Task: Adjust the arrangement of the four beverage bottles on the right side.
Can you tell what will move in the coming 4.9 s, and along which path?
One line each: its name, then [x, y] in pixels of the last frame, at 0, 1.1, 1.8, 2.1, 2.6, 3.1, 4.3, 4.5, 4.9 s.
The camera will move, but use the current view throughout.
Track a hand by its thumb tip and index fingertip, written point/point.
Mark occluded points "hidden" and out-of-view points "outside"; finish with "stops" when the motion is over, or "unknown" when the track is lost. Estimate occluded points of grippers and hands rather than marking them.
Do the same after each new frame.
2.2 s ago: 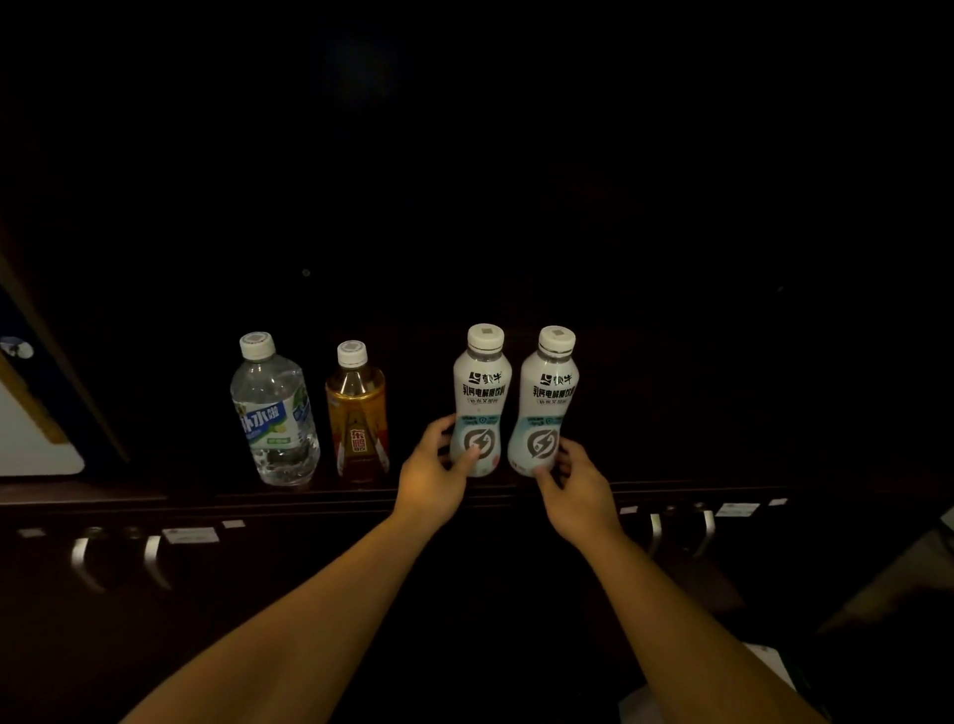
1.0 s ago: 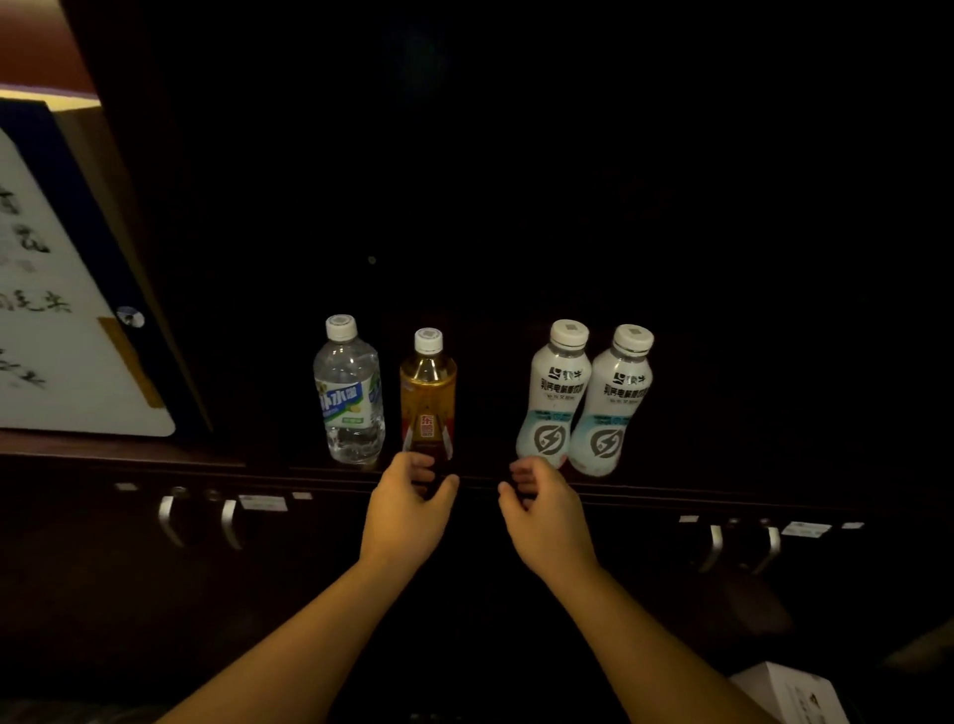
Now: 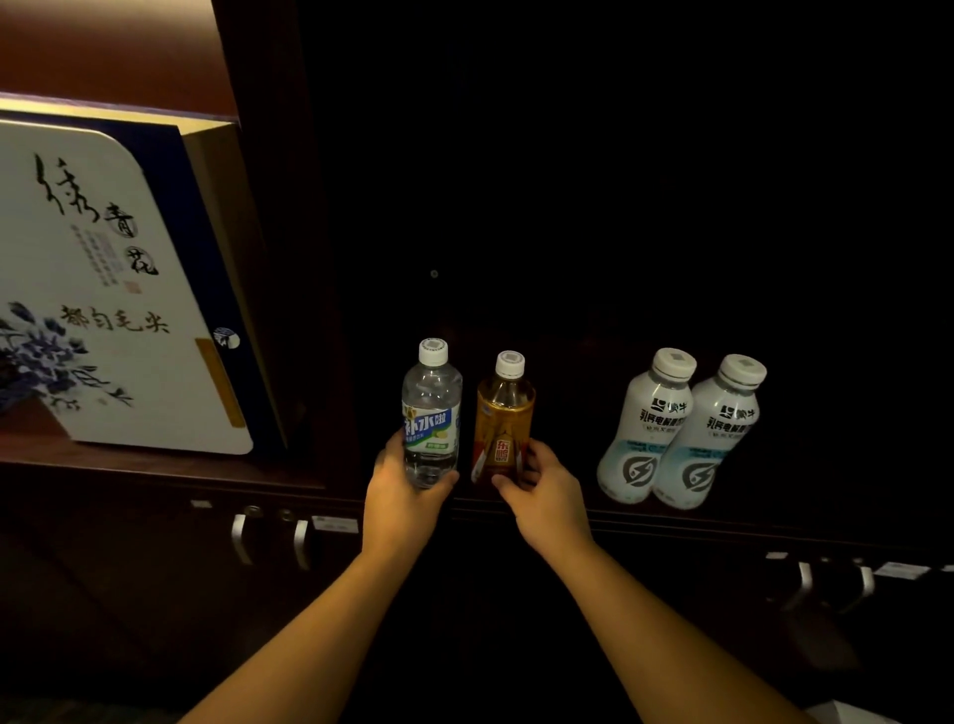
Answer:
amber tea bottle: [504, 421] [484, 422] stops
white drink bottle with teal label: [647, 427] [647, 427] [647, 426] [645, 424] [625, 423] [581, 420] [546, 417] [544, 417] [541, 432]
white drink bottle with teal label: [713, 433] [713, 433] [712, 432] [711, 431] [690, 430] [646, 425] [604, 421] [604, 421] [601, 433]
left hand: [455, 475]/[417, 427] [493, 503]/[465, 474] [655, 489]/[609, 441] [652, 490]/[614, 447] [630, 488]/[595, 445] [586, 487]/[554, 441] [539, 491]/[523, 448] [539, 493]/[521, 448] [512, 505]/[497, 481]
right hand: [494, 477]/[516, 438] [582, 503]/[598, 476] [679, 492]/[713, 459] [677, 492]/[707, 460] [660, 492]/[689, 462] [620, 486]/[647, 457] [580, 484]/[610, 454] [579, 483]/[610, 453] [576, 500]/[597, 474]

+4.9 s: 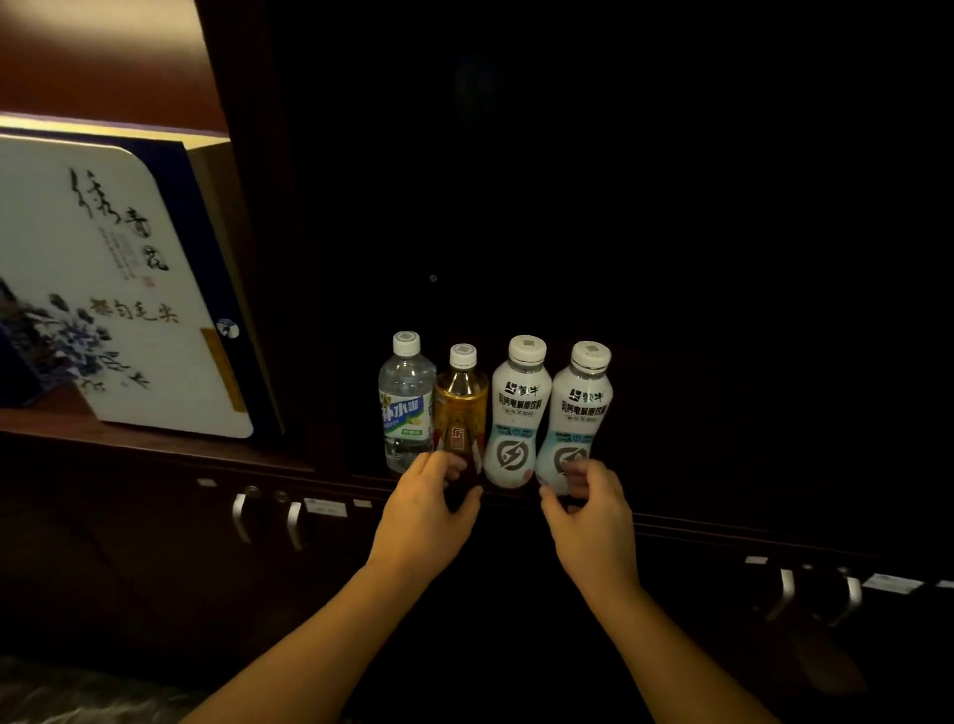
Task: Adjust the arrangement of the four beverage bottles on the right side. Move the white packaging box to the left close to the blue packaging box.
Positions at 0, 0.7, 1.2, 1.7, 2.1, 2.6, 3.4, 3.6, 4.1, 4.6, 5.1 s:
white box with blue flowers and calligraphy: [127, 291] [127, 291] [127, 291] [149, 285] [150, 285] [148, 283] [105, 276] [90, 274] [129, 285] [139, 287] [103, 282]
left hand: [480, 491]/[466, 467] [153, 497]/[103, 462] [96, 426]/[39, 380] [131, 404]/[85, 381] [130, 402]/[82, 384] [116, 402]/[74, 385] [70, 391]/[30, 375] [39, 386]/[11, 377] outside outside outside
right hand: [543, 490]/[565, 466] [266, 478]/[289, 439] [211, 431]/[275, 390] [241, 420]/[279, 401] [251, 414]/[273, 410] [244, 411]/[265, 403] [206, 402]/[219, 393] [202, 401]/[212, 392] [195, 401]/[205, 387] [199, 401]/[212, 390] [175, 397]/[180, 387]

